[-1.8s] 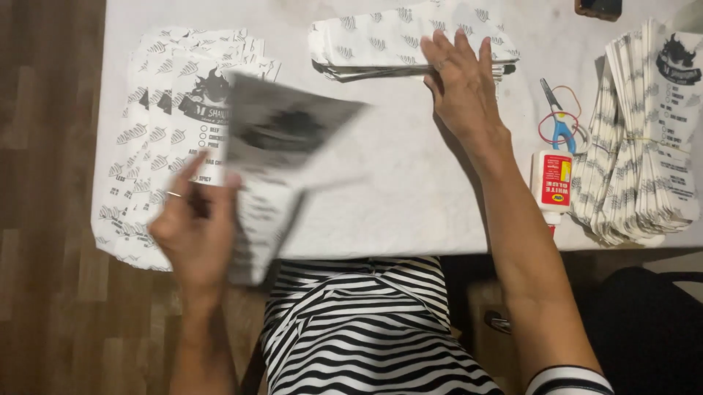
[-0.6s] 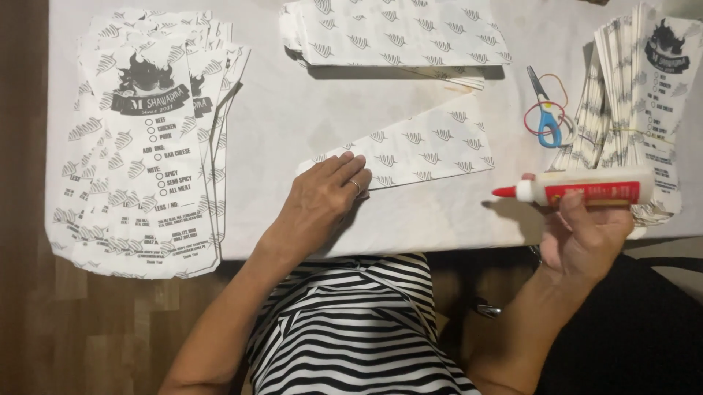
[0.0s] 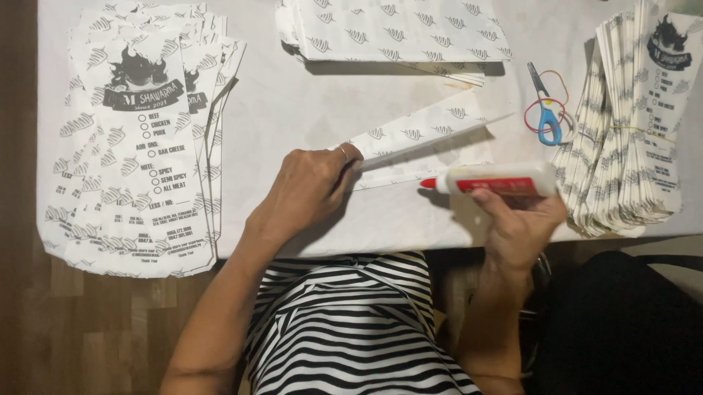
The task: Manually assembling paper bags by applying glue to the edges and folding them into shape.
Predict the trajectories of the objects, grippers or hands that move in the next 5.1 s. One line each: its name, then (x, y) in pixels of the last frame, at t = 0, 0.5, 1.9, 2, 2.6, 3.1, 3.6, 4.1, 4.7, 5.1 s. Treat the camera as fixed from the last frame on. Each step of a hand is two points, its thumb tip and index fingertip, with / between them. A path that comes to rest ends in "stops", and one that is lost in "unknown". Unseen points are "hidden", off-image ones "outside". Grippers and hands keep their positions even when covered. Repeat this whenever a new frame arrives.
white glue bottle with red cap: (494, 182) (545, 171) (356, 183) (375, 178) (539, 183) stops
printed shawarma paper bag: (404, 145) (405, 148) (396, 138) (399, 139) (401, 148) (404, 150) (399, 149) (390, 189) (201, 152) (163, 143)
printed shawarma paper bag: (398, 30) (398, 30) (398, 30) (398, 30) (398, 30) (398, 30) (398, 30) (398, 30) (387, 131) (393, 143)
left hand: (356, 169)/(354, 164) (352, 156)/(350, 157) (338, 142)/(343, 144) (339, 145)/(345, 148) (363, 201)/(375, 181) (314, 219)/(330, 187) (409, 246)/(399, 180) (391, 250)/(389, 218) (162, 182)/(133, 169) (206, 154)/(208, 156)
right hand: (468, 196)/(505, 175) (525, 161)/(548, 161) (336, 194)/(365, 168) (355, 195)/(383, 173) (454, 181)/(469, 156) (472, 185)/(494, 148) (389, 210)/(393, 151) (467, 88)/(481, 83) (413, 156)/(411, 118) (520, 192)/(580, 166)

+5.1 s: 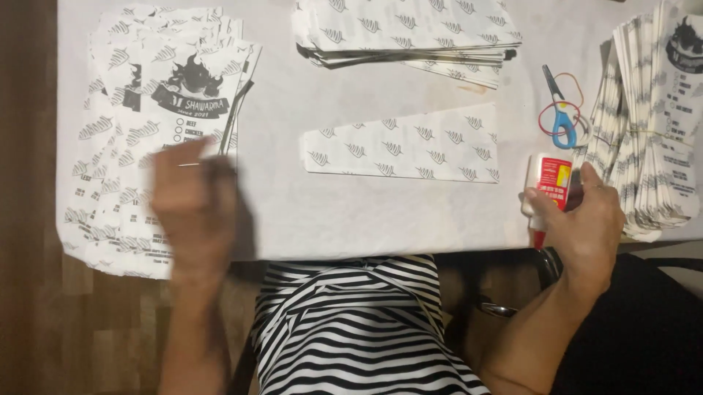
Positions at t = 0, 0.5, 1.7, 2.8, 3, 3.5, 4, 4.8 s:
white glue bottle with red cap: (548, 189) (584, 193) (545, 181) (488, 149) (547, 167) (549, 177) stops
left hand: (218, 156)/(220, 158) (363, 173)/(368, 156) (353, 141)/(352, 144) (358, 159)/(357, 160) (356, 173)/(364, 163) (371, 198)/(379, 170) (350, 194)/(360, 170) (402, 211)/(384, 176)
right hand: (531, 193)/(591, 167) (571, 195)/(589, 187) (531, 176)/(563, 175) (482, 154)/(546, 121) (563, 163)/(583, 149) (369, 216)/(385, 159) (471, 196)/(485, 168) (456, 174)/(455, 150)

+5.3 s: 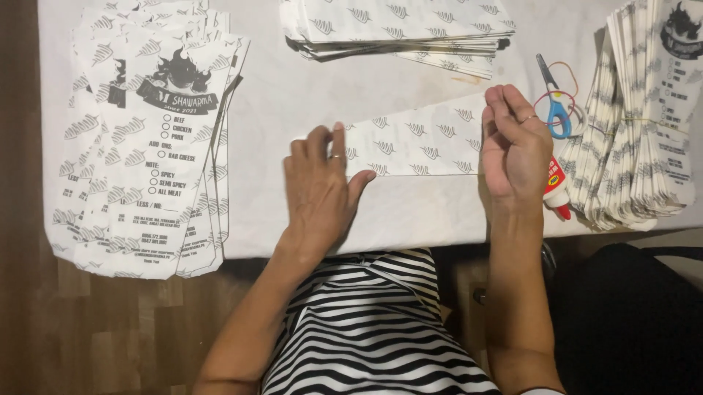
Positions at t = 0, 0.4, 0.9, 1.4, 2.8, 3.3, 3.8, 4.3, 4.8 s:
white glue bottle with red cap: (552, 181) (552, 181) (552, 181) (544, 173) (583, 168) (515, 158) (377, 155) (500, 138) (551, 177)
printed shawarma paper bag: (401, 143) (393, 148) (310, 161) (153, 154) stops
printed shawarma paper bag: (401, 19) (401, 19) (417, 45) (401, 135) (410, 128) (405, 118) (400, 104) (404, 131) (402, 132)
left hand: (375, 173)/(338, 128) (418, 245)/(409, 165) (262, 195)/(231, 164) (152, 154)/(148, 143) (339, 128)/(334, 132) (335, 120)/(334, 128) (329, 114)/(326, 125) (350, 162)/(337, 150) (369, 199)/(367, 155)
right hand: (502, 114)/(508, 92) (452, 57)/(456, 21) (432, 85)/(426, 68) (543, 175)/(577, 148) (563, 160)/(593, 163) (493, 154)/(522, 144) (380, 151)/(402, 139) (516, 134)/(543, 137) (407, 190)/(420, 148)

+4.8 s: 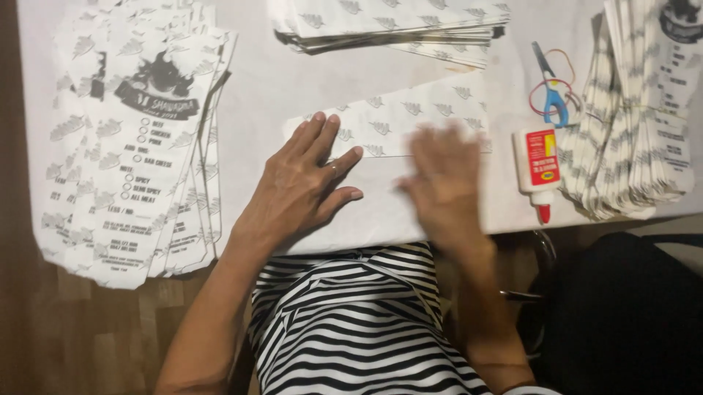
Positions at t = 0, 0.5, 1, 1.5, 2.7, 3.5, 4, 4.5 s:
white glue bottle with red cap: (538, 165) (538, 165) (538, 165) (538, 165) (492, 165) (560, 155) (431, 158) (403, 154)
printed shawarma paper bag: (395, 124) (395, 125) (382, 224) (152, 153) stops
printed shawarma paper bag: (392, 15) (392, 15) (392, 4) (406, 131) (404, 129) (405, 128) (398, 113) (399, 112)
left hand: (362, 192)/(359, 147) (395, 191)/(380, 134) (346, 249)/(375, 228) (135, 170)/(58, 148) (343, 144)/(340, 142) (343, 134)/(340, 138) (333, 124)/(334, 127) (334, 129)/(337, 132)
right hand: (401, 182)/(413, 139) (484, 160)/(500, 140) (427, 52)/(428, 4) (411, 159)/(405, 143) (454, 170)/(499, 147) (542, 147)/(560, 152) (410, 162)/(444, 145) (389, 167)/(419, 141)

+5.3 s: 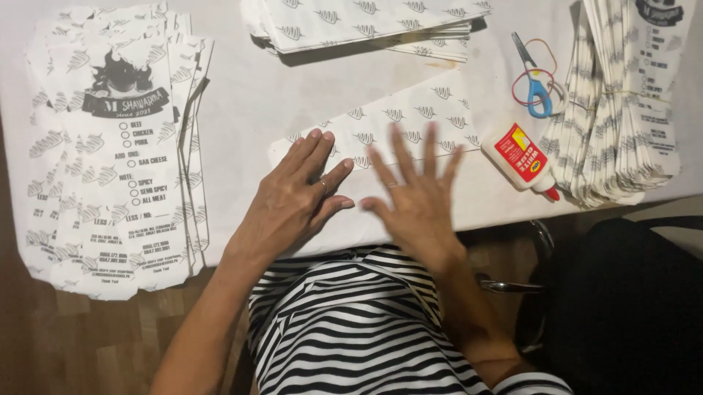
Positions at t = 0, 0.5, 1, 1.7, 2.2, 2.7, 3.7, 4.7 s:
white glue bottle with red cap: (520, 157) (520, 157) (520, 157) (518, 159) (523, 153) (513, 144) (405, 143) (536, 152)
printed shawarma paper bag: (384, 129) (374, 140) (313, 197) (113, 156) stops
printed shawarma paper bag: (371, 21) (371, 21) (367, 10) (378, 126) (382, 127) (394, 118) (371, 101) (381, 128)
left hand: (352, 201)/(350, 160) (389, 250)/(369, 164) (255, 226)/(246, 200) (303, 157)/(297, 133) (338, 148)/(334, 159) (336, 128)/(326, 131) (322, 113)/(319, 128) (344, 159)/(347, 156)
right hand: (356, 197)/(368, 144) (462, 143)/(473, 121) (392, 35)/(378, 15) (513, 160)/(554, 124) (512, 157)/(536, 153) (494, 141)/(518, 128) (395, 147)/(420, 137) (542, 148)/(574, 132)

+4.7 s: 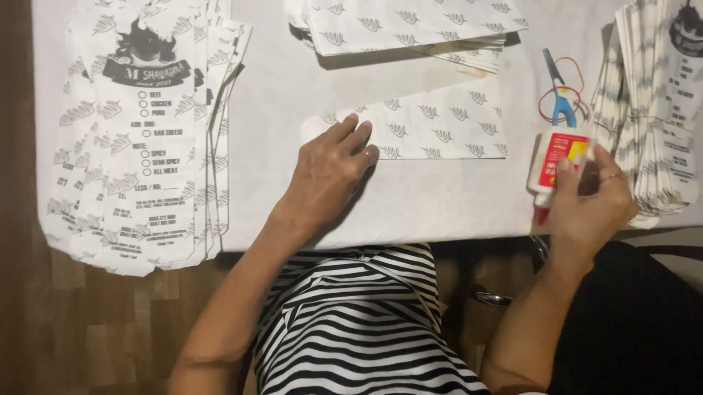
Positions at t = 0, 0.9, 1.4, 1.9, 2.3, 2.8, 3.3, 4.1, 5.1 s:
printed shawarma paper bag: (412, 128) (407, 125) (404, 127) (406, 130) (401, 128) (404, 127) (413, 124) (404, 193) (152, 143)
printed shawarma paper bag: (409, 24) (409, 24) (409, 24) (409, 24) (409, 24) (409, 24) (409, 24) (409, 14) (411, 141)
left hand: (369, 156)/(372, 154) (381, 165)/(378, 153) (352, 175)/(350, 163) (416, 130)/(409, 111) (332, 158)/(308, 124) (366, 151)/(362, 119) (364, 162)/(392, 140) (360, 235)/(348, 223) (141, 139)/(118, 120)
right hand: (562, 164)/(595, 151) (472, 154)/(471, 151) (448, 151)/(451, 139) (458, 161)/(469, 99) (459, 159)/(476, 93) (443, 120)/(452, 80) (436, 190)/(455, 142) (446, 56)/(441, 0) (551, 171)/(573, 141)

